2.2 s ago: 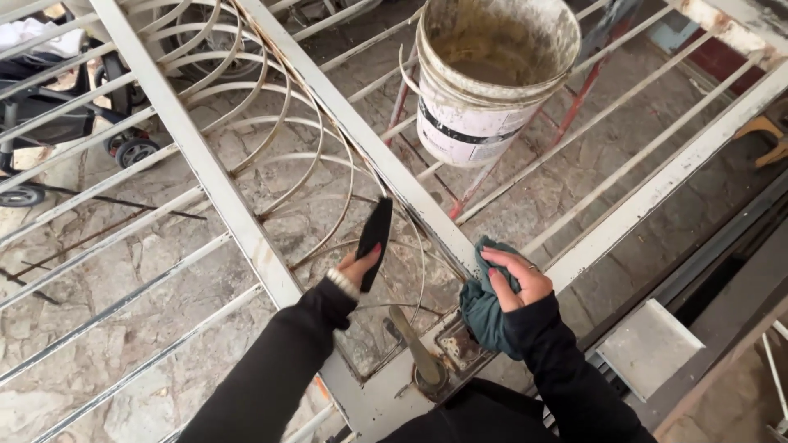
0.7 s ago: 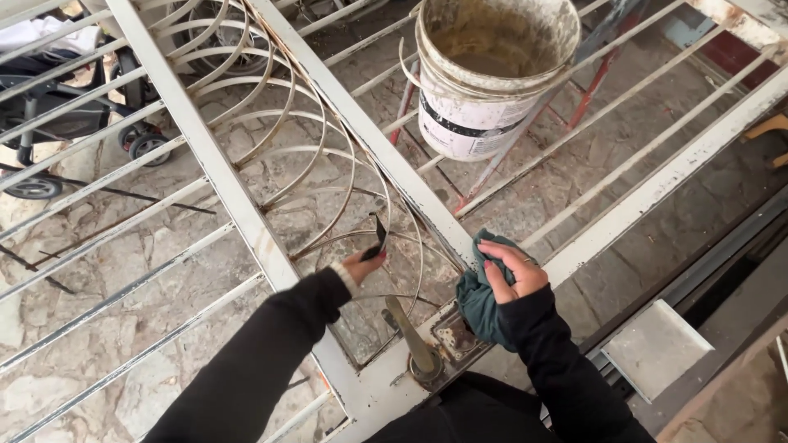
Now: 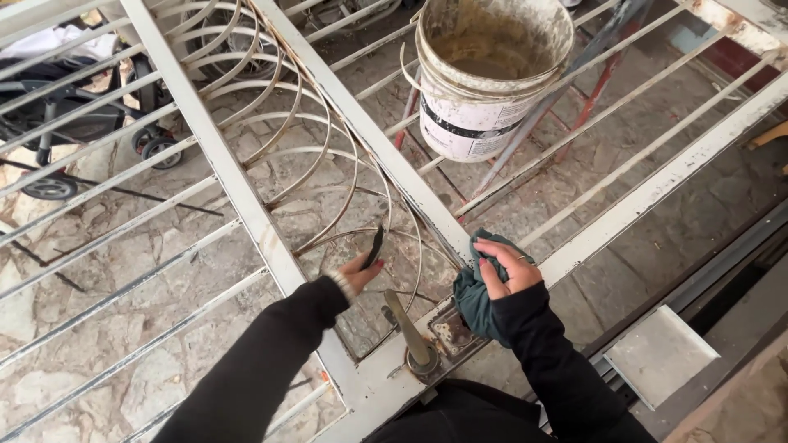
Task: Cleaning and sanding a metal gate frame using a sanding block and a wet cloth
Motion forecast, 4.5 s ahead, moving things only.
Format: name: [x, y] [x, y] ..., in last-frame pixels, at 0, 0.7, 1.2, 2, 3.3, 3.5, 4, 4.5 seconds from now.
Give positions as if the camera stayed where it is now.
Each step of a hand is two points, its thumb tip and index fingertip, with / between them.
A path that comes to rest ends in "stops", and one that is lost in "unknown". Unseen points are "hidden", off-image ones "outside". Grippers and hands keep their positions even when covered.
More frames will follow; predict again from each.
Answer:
black sandpaper sheet: [374, 247] [335, 228] [382, 207] [372, 223] [379, 203] [380, 197] [374, 204] [372, 210]
left hand: [387, 262]/[383, 250] [345, 221]/[338, 217] [385, 224]/[382, 221] [378, 215]/[378, 219] [391, 214]/[387, 209] [392, 213]/[386, 208] [386, 213]/[381, 211] [380, 212]/[374, 214]

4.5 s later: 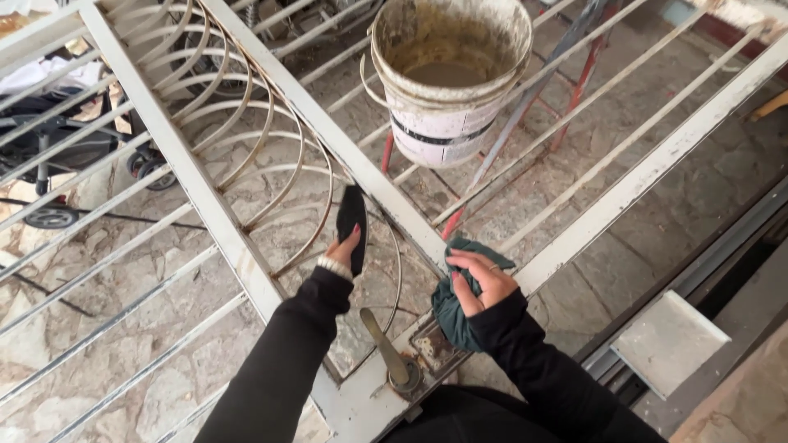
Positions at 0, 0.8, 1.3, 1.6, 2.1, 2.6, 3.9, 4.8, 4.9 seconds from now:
black sandpaper sheet: [352, 221] [348, 248] [331, 265] [260, 280] [163, 319] [170, 284] [156, 287] [224, 244] [236, 233]
teal cloth: [461, 300] [458, 299] [458, 305] [467, 310] [372, 231] [411, 215] [407, 279] [482, 253] [514, 265]
left hand: [360, 223]/[356, 225] [358, 248]/[353, 248] [334, 275]/[331, 279] [249, 289]/[250, 283] [163, 319]/[176, 326] [169, 287]/[183, 297] [131, 276]/[172, 271] [221, 251]/[245, 246] [230, 256]/[258, 233]
right hand: [455, 274]/[447, 264] [453, 276]/[442, 267] [455, 278]/[443, 268] [453, 290]/[461, 261] [349, 207]/[330, 194] [400, 233]/[392, 216] [400, 287]/[404, 273] [481, 276]/[485, 230] [525, 264]/[536, 219]

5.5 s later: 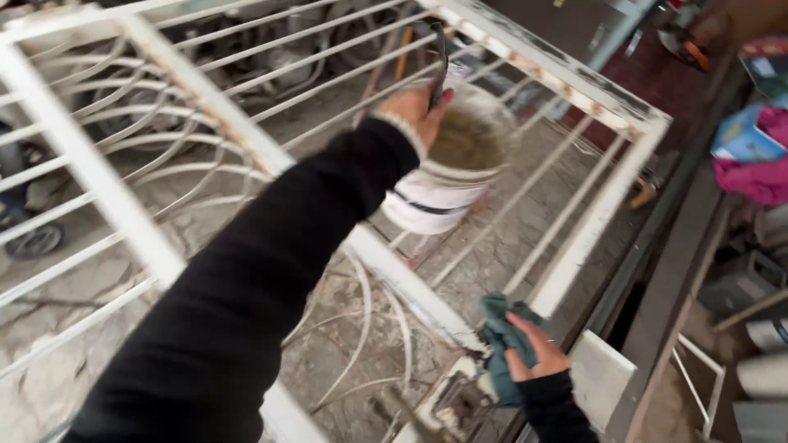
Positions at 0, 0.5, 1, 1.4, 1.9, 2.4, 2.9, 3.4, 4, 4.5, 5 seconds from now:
black sandpaper sheet: [440, 68] [448, 98] [455, 122] [440, 107] [296, 299] [354, 296] [353, 307] [379, 286] [338, 240] [346, 257] [341, 248]
teal cloth: [507, 341] [512, 327] [514, 332] [512, 337] [497, 337] [487, 327] [498, 328] [496, 336] [499, 335] [500, 330] [496, 328]
left hand: [447, 95]/[437, 90] [501, 148]/[483, 132] [484, 96]/[452, 101] [446, 77]/[445, 92] [293, 299]/[300, 290] [360, 321]/[358, 295] [364, 335]/[348, 296] [404, 292]/[378, 271] [361, 240]/[335, 229] [365, 248]/[337, 233] [367, 255]/[340, 240]
right hand: [510, 345]/[511, 315] [505, 343]/[503, 312] [505, 341]/[496, 311] [501, 344]/[493, 314] [503, 335]/[494, 305] [487, 329]/[491, 306] [498, 326]/[502, 306] [496, 329]/[497, 305] [490, 332]/[487, 305] stops

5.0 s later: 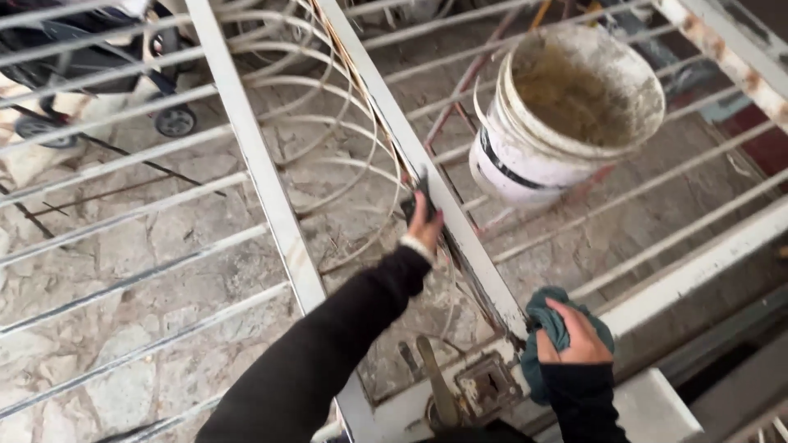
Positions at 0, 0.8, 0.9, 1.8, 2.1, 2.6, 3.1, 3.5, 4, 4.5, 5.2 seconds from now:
black sandpaper sheet: [419, 201] [415, 225] [412, 250] [398, 279] [401, 270] [393, 285] [377, 284] [374, 290] [397, 284] [395, 268] [394, 244]
teal cloth: [557, 335] [565, 337] [565, 341] [566, 345] [564, 341] [565, 341] [566, 344] [567, 341] [566, 344] [575, 341] [581, 341]
left hand: [442, 215]/[420, 193] [424, 233]/[426, 239] [420, 250]/[422, 253] [406, 287]/[397, 286] [403, 291]/[399, 288] [399, 297]/[391, 296] [389, 300]/[376, 303] [384, 296]/[359, 301] [420, 284]/[389, 289] [423, 257]/[395, 261] [426, 255]/[396, 257]

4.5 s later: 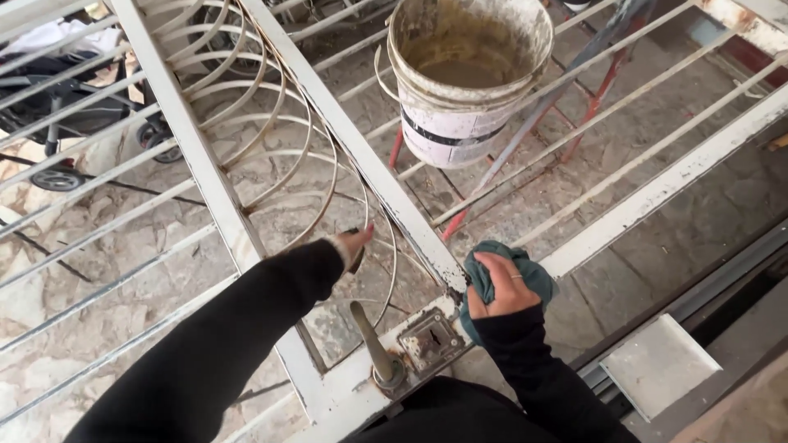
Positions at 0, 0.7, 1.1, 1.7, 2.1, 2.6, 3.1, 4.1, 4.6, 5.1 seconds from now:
black sandpaper sheet: [353, 249] [347, 226] [341, 238] [342, 241] [299, 218] [354, 195] [348, 217] [105, 427] outside [76, 372]
teal cloth: [501, 287] [505, 286] [507, 288] [503, 288] [501, 287] [500, 282] [503, 288] [346, 285] [219, 219] [294, 350]
left hand: [374, 233]/[357, 243] [376, 231]/[355, 239] [363, 237]/[340, 244] [361, 238]/[353, 245] [309, 205]/[322, 214] [372, 187]/[354, 204] [360, 200]/[362, 207] outside/[77, 429] outside [40, 367]/[92, 325]
right hand: [476, 285]/[479, 259] [474, 285]/[478, 260] [474, 288]/[478, 262] [474, 286]/[475, 260] [473, 285]/[475, 259] [472, 284]/[474, 258] [473, 290]/[475, 264] [335, 259]/[318, 224] [244, 229]/[222, 211] [327, 400]/[303, 356]

